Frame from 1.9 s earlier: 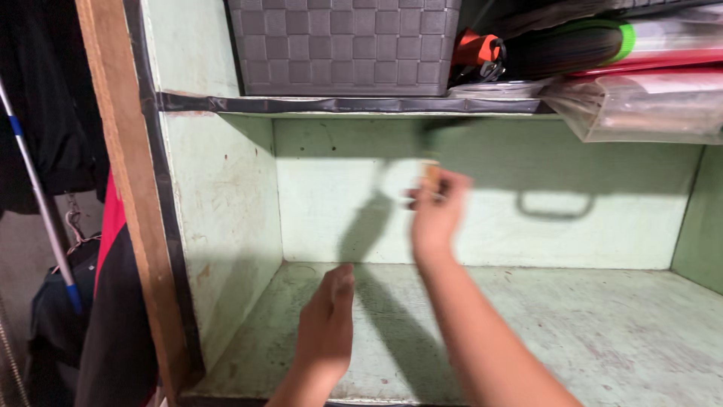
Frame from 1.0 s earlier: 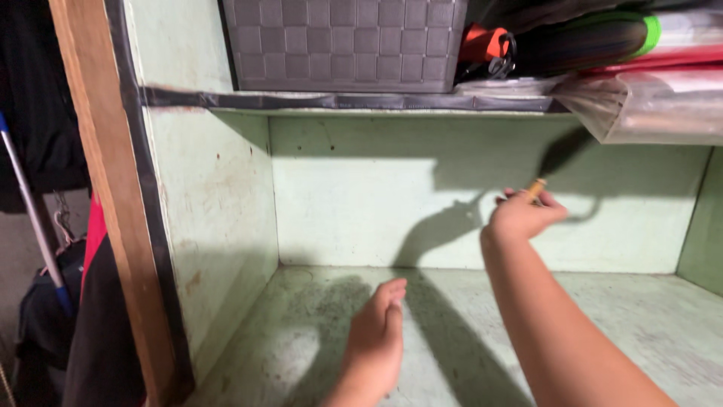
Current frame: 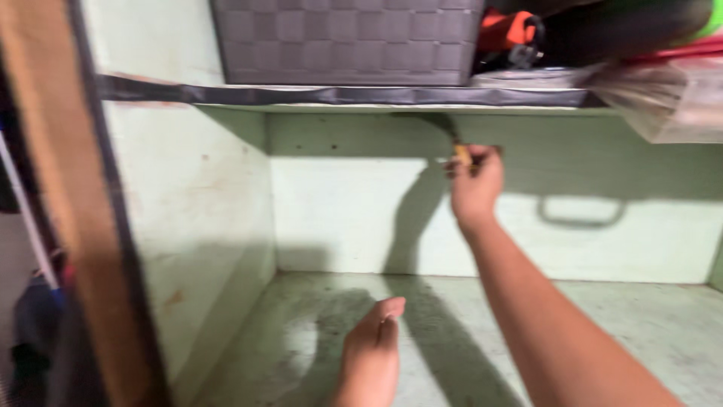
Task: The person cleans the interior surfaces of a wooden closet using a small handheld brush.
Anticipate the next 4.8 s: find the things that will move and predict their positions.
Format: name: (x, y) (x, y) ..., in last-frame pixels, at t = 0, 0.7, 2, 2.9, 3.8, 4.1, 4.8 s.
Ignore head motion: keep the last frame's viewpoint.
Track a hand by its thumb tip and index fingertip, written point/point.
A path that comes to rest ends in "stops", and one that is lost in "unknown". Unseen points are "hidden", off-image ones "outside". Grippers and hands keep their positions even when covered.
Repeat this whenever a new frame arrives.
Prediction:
small green-bristled hand brush: (456, 141) (506, 146) hidden outside (374, 209) (492, 172) (531, 158)
left hand: (387, 316)/(398, 302) (448, 306)/(457, 292) (568, 317)/(574, 302) (544, 307)/(547, 303) (454, 317)/(471, 305) (388, 312)/(403, 309) (419, 337)/(424, 311)
right hand: (462, 157)/(472, 151) (503, 161)/(510, 156) outside outside (406, 205)/(406, 196) (516, 196)/(519, 186) (525, 195)/(524, 186)

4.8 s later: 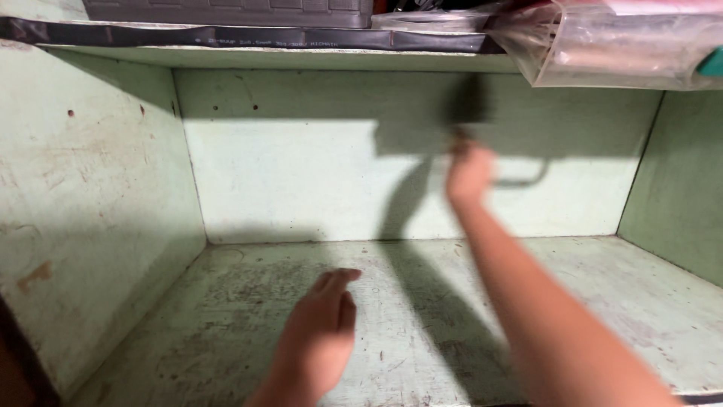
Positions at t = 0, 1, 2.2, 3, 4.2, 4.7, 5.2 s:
small green-bristled hand brush: (465, 119) (290, 154) (258, 105) (203, 114) (658, 108) (520, 140) (295, 134)
left hand: (344, 298)/(353, 273) (261, 196)/(268, 198) (277, 133)/(280, 130) (215, 138)/(201, 136) (648, 146)/(643, 147) (501, 145)/(495, 144) (281, 147)/(272, 144)
right hand: (461, 156)/(460, 148) (323, 180)/(316, 161) (333, 239)/(331, 226) (567, 252)/(562, 243) (591, 262)/(592, 259) (573, 252)/(578, 240) (572, 255)/(577, 238)

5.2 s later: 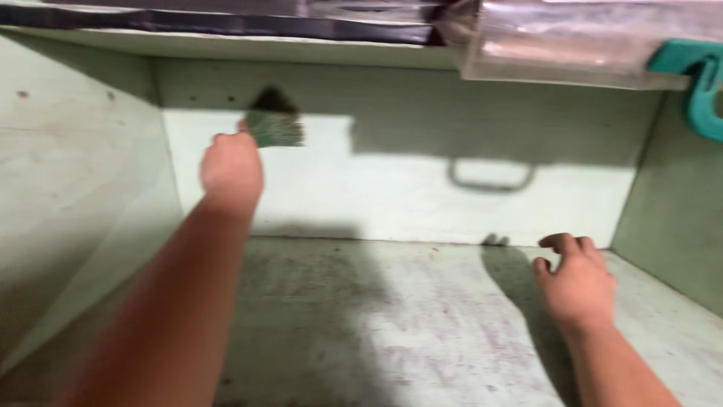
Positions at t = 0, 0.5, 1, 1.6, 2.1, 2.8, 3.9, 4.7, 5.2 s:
small green-bristled hand brush: (262, 128) (259, 164) (364, 209) (387, 222) (411, 236) (641, 213) (295, 230) (119, 309) (181, 209)
left hand: (246, 139)/(240, 137) (271, 170)/(260, 156) (299, 189)/(294, 177) (225, 232)/(220, 221) (397, 219)/(385, 214) (412, 269)/(406, 254) (193, 290)/(207, 274) (69, 227)/(141, 237) (80, 252)/(121, 241)
right hand: (538, 261)/(547, 243) (537, 267)/(543, 249) (541, 267)/(550, 252) (544, 267)/(549, 252) (413, 271)/(408, 214) (650, 212)/(648, 213) (291, 229)/(300, 230) (118, 291)/(119, 309) (204, 189)/(195, 191)

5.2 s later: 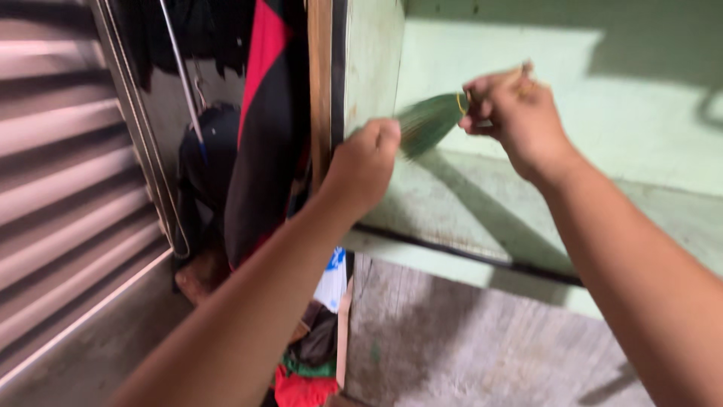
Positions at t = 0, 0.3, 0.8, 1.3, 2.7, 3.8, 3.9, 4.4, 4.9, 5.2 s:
small green-bristled hand brush: (452, 110) (444, 166) (532, 142) (420, 147) outside (392, 108) (404, 148) outside (437, 18) (408, 94)
left hand: (392, 128)/(392, 131) (395, 158)/(403, 148) (413, 142)/(422, 148) (410, 146)/(390, 122) (350, 49)/outside (356, 81)/(352, 27) (353, 96)/(354, 41) (360, 97)/(375, 61) (366, 115)/(382, 80) (368, 111)/(384, 78)
right hand: (485, 92)/(469, 94) (458, 151)/(446, 155) (530, 134)/(522, 134) (440, 128)/(433, 131) outside (426, 85)/(421, 93) (409, 128)/(412, 136) outside (448, 30)/(447, 28) (415, 98)/(411, 102)

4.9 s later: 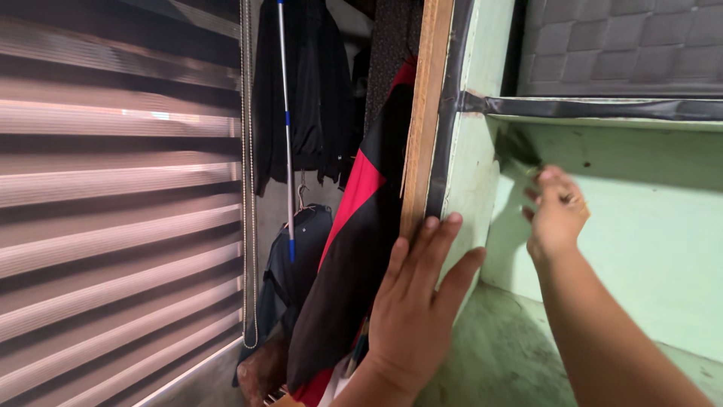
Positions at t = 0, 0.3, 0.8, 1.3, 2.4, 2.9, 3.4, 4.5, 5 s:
small green-bristled hand brush: (531, 166) (498, 229) (517, 278) (461, 347) hidden outside hidden outside (641, 358)
left hand: (454, 279)/(474, 248) (457, 275)/(476, 246) (459, 278)/(480, 248) (445, 261)/(467, 234) outside (681, 379)/(625, 363) outside outside outside
right hand: (544, 177)/(542, 175) (506, 234)/(501, 237) (526, 258)/(533, 265) (458, 299)/(470, 332) unknown

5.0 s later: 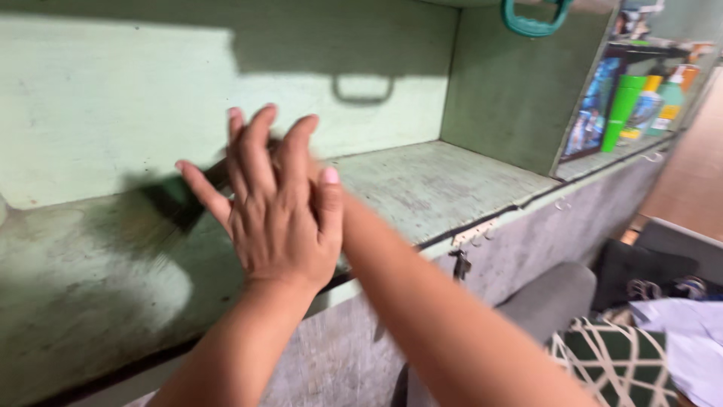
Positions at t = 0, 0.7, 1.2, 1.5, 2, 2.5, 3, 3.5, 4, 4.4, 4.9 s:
small green-bristled hand brush: (209, 184) (462, 168) (416, 114) (434, 142) (449, 147) (465, 152) (468, 118) (472, 77) (476, 28) (460, 152) (522, 43)
left hand: (320, 170)/(302, 127) (353, 162)/(329, 139) (408, 171)/(386, 158) (398, 177)/(377, 177) (417, 186)/(399, 185) (426, 191)/(402, 181) stops
right hand: (265, 159)/(261, 148) (476, 140)/(477, 138) (426, 103)/(426, 99) (437, 135)/(439, 133) (479, 140)/(484, 137) (464, 150)/(472, 149) (446, 99)/(453, 97) (454, 154)/(463, 156) (473, 64)/(472, 44) (460, 159)/(461, 157) (500, 82)/(509, 63)

